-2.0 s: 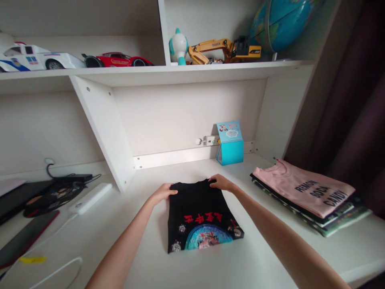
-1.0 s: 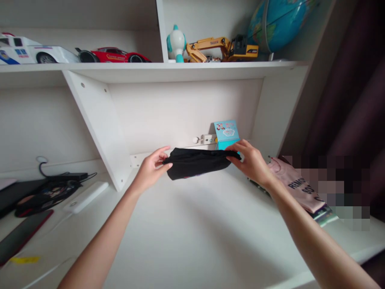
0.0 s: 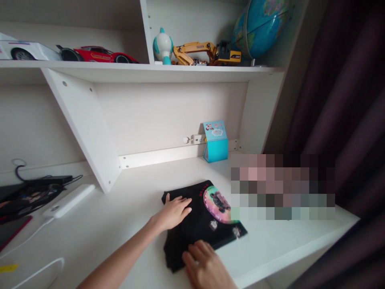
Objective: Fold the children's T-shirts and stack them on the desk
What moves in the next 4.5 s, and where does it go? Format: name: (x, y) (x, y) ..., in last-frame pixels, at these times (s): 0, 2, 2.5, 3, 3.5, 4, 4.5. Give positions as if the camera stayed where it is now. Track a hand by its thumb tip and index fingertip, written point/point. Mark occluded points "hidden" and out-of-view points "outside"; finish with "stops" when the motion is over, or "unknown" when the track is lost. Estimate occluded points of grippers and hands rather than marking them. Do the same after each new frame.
black T-shirt with colorful round print: (202, 221) hidden hidden (234, 177) (111, 242) (97, 249) (97, 249)
green T-shirt: hidden hidden hidden (283, 197) (283, 197) (272, 193) (120, 164)
gray, green and white striped T-shirt: hidden hidden hidden hidden (110, 200) (114, 199) (73, 157)
left hand: (192, 208)/(195, 200) (238, 196)/(243, 187) (171, 220)/(176, 210) (141, 228)/(141, 213) (98, 227)/(98, 219) (102, 205)/(100, 210) (56, 151)/(54, 142)

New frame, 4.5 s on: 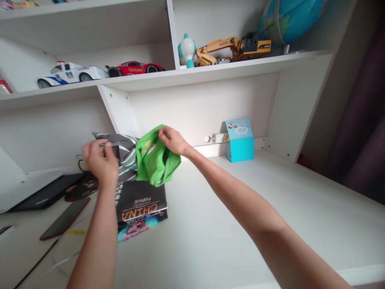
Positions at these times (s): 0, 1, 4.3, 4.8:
dark gray CHINA T-shirt: (141, 202) (206, 198) (252, 247) (252, 247)
green T-shirt: (156, 159) (171, 181) stops
gray, green and white striped T-shirt: (120, 153) (155, 186) stops
black and white striped T-shirt: hidden (149, 207) (145, 171) (145, 173)
left hand: (111, 148)/(109, 141) (126, 198)/(128, 194) (149, 169)/(146, 161) (212, 225)/(218, 212)
right hand: (164, 136)/(162, 139) (191, 150)/(191, 151) (256, 217)/(254, 220) (253, 213)/(257, 220)

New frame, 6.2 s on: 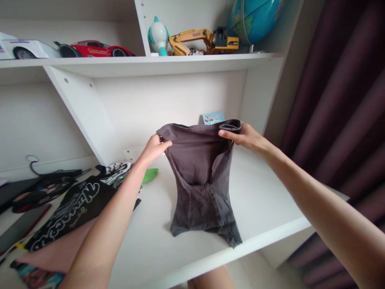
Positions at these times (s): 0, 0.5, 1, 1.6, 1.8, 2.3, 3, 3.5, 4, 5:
dark gray CHINA T-shirt: (202, 181) (211, 132) (208, 212) (197, 213) (210, 207) (217, 164) (212, 135) (211, 201) stops
left hand: (173, 144)/(173, 141) (144, 138)/(145, 140) (178, 228)/(191, 224) (233, 189)/(240, 191) (237, 170)/(246, 169) (159, 124)/(159, 124) (153, 136)/(150, 131) (188, 196)/(194, 195) (198, 183)/(195, 173) (198, 182)/(195, 173)
right hand: (221, 133)/(226, 132) (276, 121)/(270, 117) (262, 206)/(264, 209) (236, 218)/(245, 200) (213, 214)/(218, 206) (307, 150)/(313, 143) (266, 120)/(265, 113) (257, 192)/(248, 187) (220, 168)/(219, 166) (209, 174)/(209, 166)

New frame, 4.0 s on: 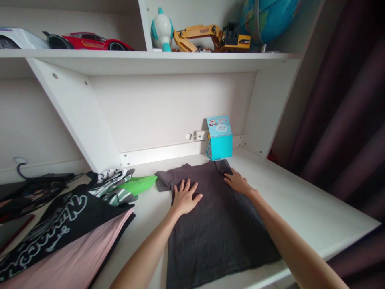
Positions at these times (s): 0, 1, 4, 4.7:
dark gray CHINA T-shirt: (215, 221) (215, 221) (232, 218) (226, 225)
left hand: (202, 196)/(197, 183) (202, 195)/(197, 183) (194, 170)/(194, 165) (193, 182)/(191, 175)
right hand: (226, 178)/(224, 175) (213, 186)/(213, 176) (229, 272)/(220, 253) (236, 176)/(235, 173)

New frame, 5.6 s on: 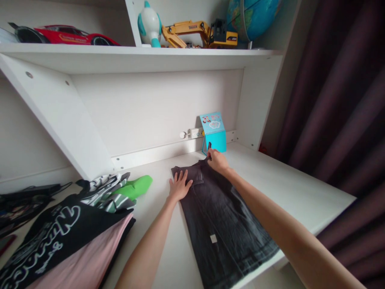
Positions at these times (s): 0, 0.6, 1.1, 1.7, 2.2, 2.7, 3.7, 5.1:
dark gray CHINA T-shirt: (221, 221) (222, 224) (219, 220) (219, 220) (219, 220) (219, 220) (221, 218) (210, 174)
right hand: (210, 160)/(208, 157) (261, 213)/(257, 209) (238, 203)/(228, 200) (199, 172)/(200, 163) (212, 186)/(210, 175) (279, 273)/(262, 237) (251, 188)/(247, 189) (235, 166)/(233, 163)

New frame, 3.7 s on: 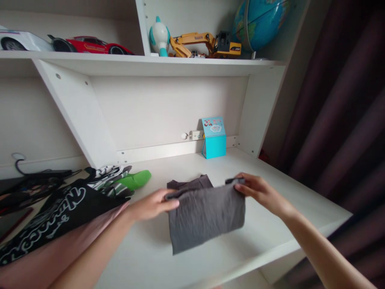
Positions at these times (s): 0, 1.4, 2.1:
dark gray CHINA T-shirt: (205, 213) (200, 173) (199, 213)
right hand: (234, 189)/(232, 190) (224, 168)/(222, 165) (236, 217)/(233, 208)

